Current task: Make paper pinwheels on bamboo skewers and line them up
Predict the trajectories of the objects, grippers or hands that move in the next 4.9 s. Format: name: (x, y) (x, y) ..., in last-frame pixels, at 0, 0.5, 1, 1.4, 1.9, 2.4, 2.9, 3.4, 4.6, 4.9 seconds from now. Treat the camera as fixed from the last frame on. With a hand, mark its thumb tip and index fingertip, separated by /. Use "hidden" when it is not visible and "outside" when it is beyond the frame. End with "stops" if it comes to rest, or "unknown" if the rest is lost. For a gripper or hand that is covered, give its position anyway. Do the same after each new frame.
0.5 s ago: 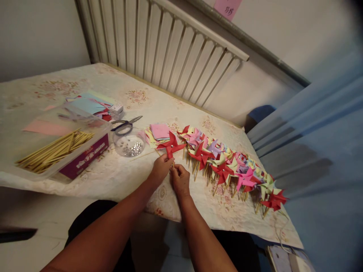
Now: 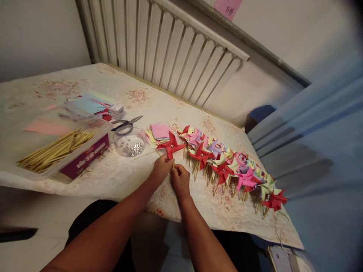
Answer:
red paper pinwheel on a bamboo skewer: (171, 146) (171, 145) (171, 145) (170, 144) (170, 143) (166, 149) (153, 162) (161, 184) (212, 225) (213, 225)
left hand: (175, 160)/(172, 161) (174, 159)/(172, 160) (175, 161)/(173, 162) (174, 162)/(172, 163) (175, 162)/(172, 163) (171, 168)/(170, 169) (165, 184)/(163, 188) (167, 215)/(162, 215) outside (196, 270)/(187, 242)
right hand: (173, 167)/(170, 169) (173, 168)/(170, 169) (173, 168)/(171, 170) (173, 168)/(170, 169) (173, 168)/(170, 170) (172, 171)/(168, 173) (179, 193)/(175, 195) (189, 216)/(186, 214) (208, 270)/(203, 269) outside/(208, 270)

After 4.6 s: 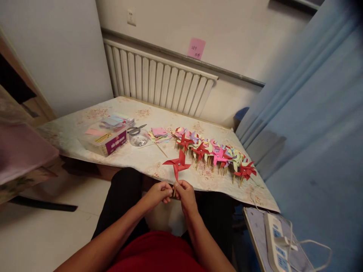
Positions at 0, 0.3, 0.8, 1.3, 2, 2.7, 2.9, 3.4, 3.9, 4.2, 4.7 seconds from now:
red paper pinwheel on a bamboo skewer: (178, 165) (179, 165) (177, 166) (175, 166) (178, 165) (180, 164) (180, 165) (181, 167) (184, 170) (186, 170) (181, 165)
left hand: (174, 191)/(170, 192) (163, 170)/(164, 170) (168, 167)/(169, 166) (168, 167)/(171, 166) (173, 180)/(172, 180) (178, 188)/(174, 191) (175, 187)/(172, 190) (173, 187)/(170, 188) stops
right hand: (175, 183)/(174, 187) (178, 183)/(177, 188) (175, 185)/(175, 190) (174, 186)/(175, 190) (176, 184)/(176, 188) (176, 184)/(176, 186) (183, 181)/(181, 184) (189, 181)/(190, 185) (189, 183)/(189, 186) stops

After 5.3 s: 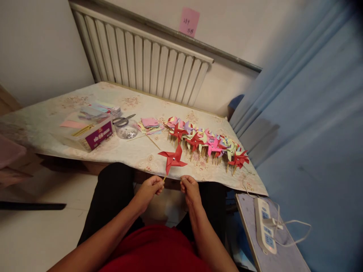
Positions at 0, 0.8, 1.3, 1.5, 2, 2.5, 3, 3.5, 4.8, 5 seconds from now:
red paper pinwheel on a bamboo skewer: (173, 159) (177, 160) (178, 161) (178, 161) (177, 159) (176, 159) (178, 162) (179, 166) (184, 177) (184, 177)
right hand: (182, 176)/(181, 178) (189, 170)/(188, 170) (189, 170)/(188, 171) (191, 170)/(189, 172) (180, 177)/(180, 175) (168, 184)/(166, 183) (168, 182)/(167, 184) (198, 170)/(199, 167) (196, 174)/(197, 175) (196, 175)/(197, 175)

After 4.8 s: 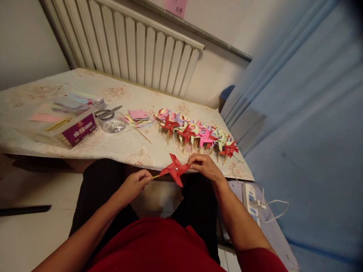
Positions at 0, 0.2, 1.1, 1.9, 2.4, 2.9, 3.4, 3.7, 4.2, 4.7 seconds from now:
red paper pinwheel on a bamboo skewer: (175, 169) (175, 170) (175, 170) (168, 158) (149, 132) (146, 116) (145, 113) (144, 112) (146, 112) (150, 116)
left hand: (153, 178)/(151, 182) (152, 178)/(151, 182) (152, 179)/(151, 183) (151, 173)/(148, 178) (151, 152)/(148, 154) (150, 136)/(147, 137) (147, 131)/(145, 132) (147, 131)/(145, 132) (148, 131)/(146, 133) (151, 135)/(148, 136)
right hand: (188, 166)/(188, 167) (188, 166)/(188, 167) (188, 166)/(190, 168) (192, 161)/(193, 159) (184, 169)/(184, 170) (182, 165)/(182, 169) (181, 164)/(182, 170) (172, 160)/(174, 165) (153, 140)/(152, 142) (152, 134)/(150, 135)

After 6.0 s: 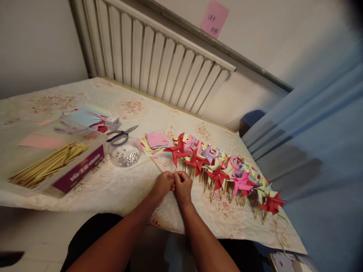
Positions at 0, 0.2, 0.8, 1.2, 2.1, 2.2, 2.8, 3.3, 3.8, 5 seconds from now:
red paper pinwheel on a bamboo skewer: (178, 150) (178, 150) (178, 150) (177, 150) (177, 151) (177, 151) (177, 150) (177, 150) (176, 151) (167, 155)
left hand: (177, 178)/(174, 180) (177, 178)/(174, 180) (176, 178)/(173, 180) (176, 179)/(173, 180) (176, 179)/(173, 180) (176, 179)/(174, 180) (176, 178)/(173, 180) (176, 178)/(173, 180) (176, 180)/(173, 179) (157, 160)/(161, 157)

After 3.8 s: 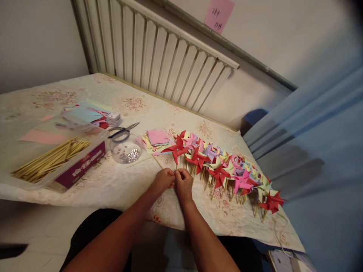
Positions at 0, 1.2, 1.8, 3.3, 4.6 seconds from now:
red paper pinwheel on a bamboo skewer: (178, 149) (168, 152) (168, 152) (168, 151) (204, 185)
left hand: (177, 178)/(174, 176) (159, 157)/(163, 154) (158, 159)/(163, 153) (159, 169)/(160, 165) (165, 180)/(166, 176)
right hand: (178, 172)/(175, 175) (174, 174)/(171, 176) (174, 174)/(171, 176) (174, 173)/(172, 176) (212, 212)/(210, 213)

